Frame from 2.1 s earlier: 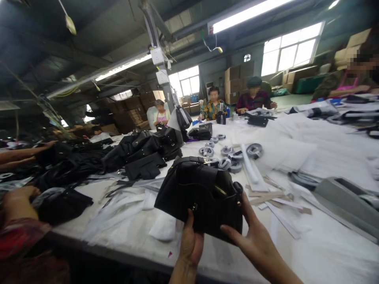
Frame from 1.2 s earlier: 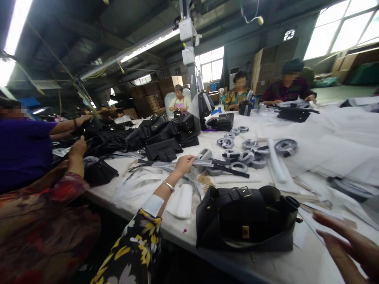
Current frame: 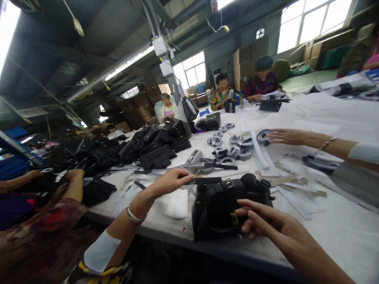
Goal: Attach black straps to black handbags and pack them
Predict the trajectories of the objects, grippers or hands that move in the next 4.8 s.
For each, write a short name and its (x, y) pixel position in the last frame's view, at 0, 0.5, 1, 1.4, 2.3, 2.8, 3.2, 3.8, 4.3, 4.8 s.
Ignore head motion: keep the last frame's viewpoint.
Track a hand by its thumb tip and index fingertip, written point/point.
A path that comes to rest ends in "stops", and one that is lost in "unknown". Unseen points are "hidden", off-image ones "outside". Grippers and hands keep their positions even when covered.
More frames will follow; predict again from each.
black strap in clear sleeve: (166, 188) (156, 222) (161, 242) (173, 241) (196, 227) (189, 215) (181, 219) (169, 149) (192, 197) (206, 196)
left hand: (195, 177)/(188, 185) (183, 194)/(176, 205) (185, 246)/(192, 242) (192, 243)/(198, 242) (229, 221)/(227, 225) (199, 220)/(199, 224) (194, 221)/(195, 227) (156, 84)/(166, 78) (154, 166)/(153, 170) (240, 194)/(244, 190)
right hand: (248, 212)/(236, 202) (219, 221)/(207, 215) (223, 245)/(215, 229) (237, 242)/(225, 234) (269, 192)/(267, 204) (293, 169)/(291, 175) (285, 166)/(286, 175) (171, 254)/(168, 244) (281, 238)/(284, 251) (280, 204)/(266, 197)

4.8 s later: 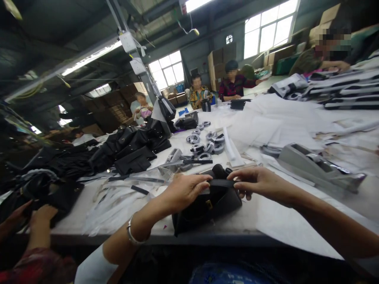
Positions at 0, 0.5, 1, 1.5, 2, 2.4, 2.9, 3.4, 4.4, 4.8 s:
black strap in clear sleeve: (178, 189) (194, 189) (190, 196) (179, 192) (178, 189) (177, 191) (174, 184) (175, 185) (190, 180) (191, 178)
left hand: (206, 182)/(211, 179) (229, 180)/(228, 186) (228, 171)/(225, 173) (228, 172)/(217, 177) (226, 178)/(216, 182) (225, 179)/(215, 184) (223, 180)/(221, 180) (227, 190)/(227, 182) (224, 189)/(222, 182) (225, 189)/(223, 181)
right hand: (234, 186)/(227, 181) (239, 174)/(236, 174) (230, 178)/(223, 172) (224, 179)/(227, 173) (221, 184)/(223, 177) (221, 183)/(225, 178) (224, 184)/(230, 183) (231, 183)/(229, 184) (259, 194)/(259, 197) (240, 188)/(235, 183)

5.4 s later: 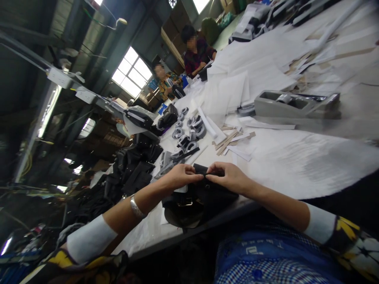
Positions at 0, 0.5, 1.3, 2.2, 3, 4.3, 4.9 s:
black handbag with gold clasp: (198, 200) (200, 199) (204, 200) (202, 199) (178, 217) stops
black strap in clear sleeve: (178, 188) (181, 187) (171, 179) (162, 179) (157, 190) (128, 166) (107, 215)
left hand: (207, 177)/(198, 179) (208, 177)/(203, 174) (205, 181)/(204, 172) (206, 180)/(205, 173) (154, 196)/(167, 199) (136, 183)/(149, 171) (175, 205)/(179, 199)
right hand: (207, 176)/(208, 176) (210, 175)/(210, 174) (209, 180)/(210, 178) (207, 180)/(210, 178) (163, 187)/(165, 183) unknown

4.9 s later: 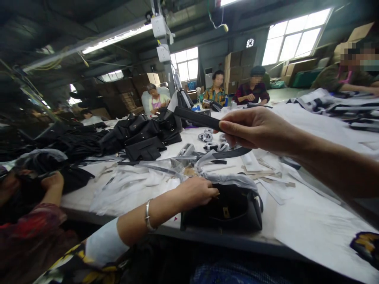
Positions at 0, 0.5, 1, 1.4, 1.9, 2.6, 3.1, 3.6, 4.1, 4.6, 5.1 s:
black strap in clear sleeve: (203, 164) (201, 186) (203, 186) (208, 201) (208, 203) (229, 192) (229, 194) (228, 194) (227, 192) (228, 191) (223, 192)
left hand: (208, 197)/(214, 195) (179, 170)/(176, 157) (192, 178)/(189, 166) (184, 169)/(185, 160) (205, 172)/(203, 164) (218, 176)/(216, 167) (220, 180)/(220, 170) (219, 175)/(221, 170) (220, 175)/(220, 171) (215, 179)/(210, 166) (208, 178)/(205, 170)
right hand: (219, 126)/(224, 139) (198, 171)/(199, 180) (196, 161)/(194, 171) (214, 172)/(222, 186) (193, 173)/(192, 152) (275, 114)/(267, 120) (229, 165)/(224, 167) (241, 159)/(234, 162) (239, 166)/(231, 165) (257, 124)/(249, 120) (231, 157)/(247, 169)

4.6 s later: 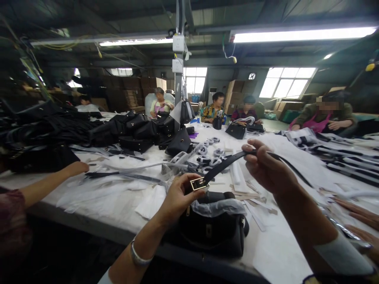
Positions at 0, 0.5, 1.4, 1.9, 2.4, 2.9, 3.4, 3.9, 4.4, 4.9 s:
black strap in clear sleeve: (218, 207) (213, 208) (204, 213) (208, 211) (185, 194) (201, 183) (220, 181) (215, 185) (213, 177) (212, 176)
left hand: (206, 193)/(203, 179) (200, 191)/(197, 182) (194, 190)/(192, 177) (136, 199)/(132, 197) (162, 205)/(162, 185) (191, 189)/(193, 188) (211, 189)/(205, 188) (200, 192)/(200, 188) (190, 191)/(190, 193) (188, 191)/(188, 191)
right hand: (255, 148)/(248, 143) (226, 173)/(239, 188) (199, 199)/(189, 175) (194, 194)/(193, 186) (175, 209)/(170, 183) (211, 181)/(200, 175) (226, 178)/(216, 173) (223, 181)/(211, 175) (224, 178)/(213, 168) (218, 192)/(215, 176)

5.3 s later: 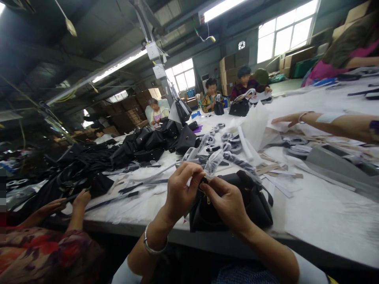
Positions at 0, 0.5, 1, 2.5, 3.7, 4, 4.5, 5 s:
black strap in clear sleeve: (220, 155) (214, 161) (204, 163) (200, 164) (198, 168) (198, 167) (205, 166) (207, 165)
left hand: (202, 174)/(203, 177) (196, 189)/(201, 188) (191, 185)/(194, 182) (190, 180)/(188, 173) (199, 193)/(194, 185) (195, 191)/(189, 181) (205, 194)/(201, 183) (208, 196)/(196, 176)
right hand: (202, 185)/(200, 185) (200, 196)/(196, 179) (197, 189)/(204, 162) (199, 187)/(209, 157) (203, 183)/(203, 183) (206, 191)/(203, 191) (204, 161)/(202, 168) (209, 164)/(203, 162)

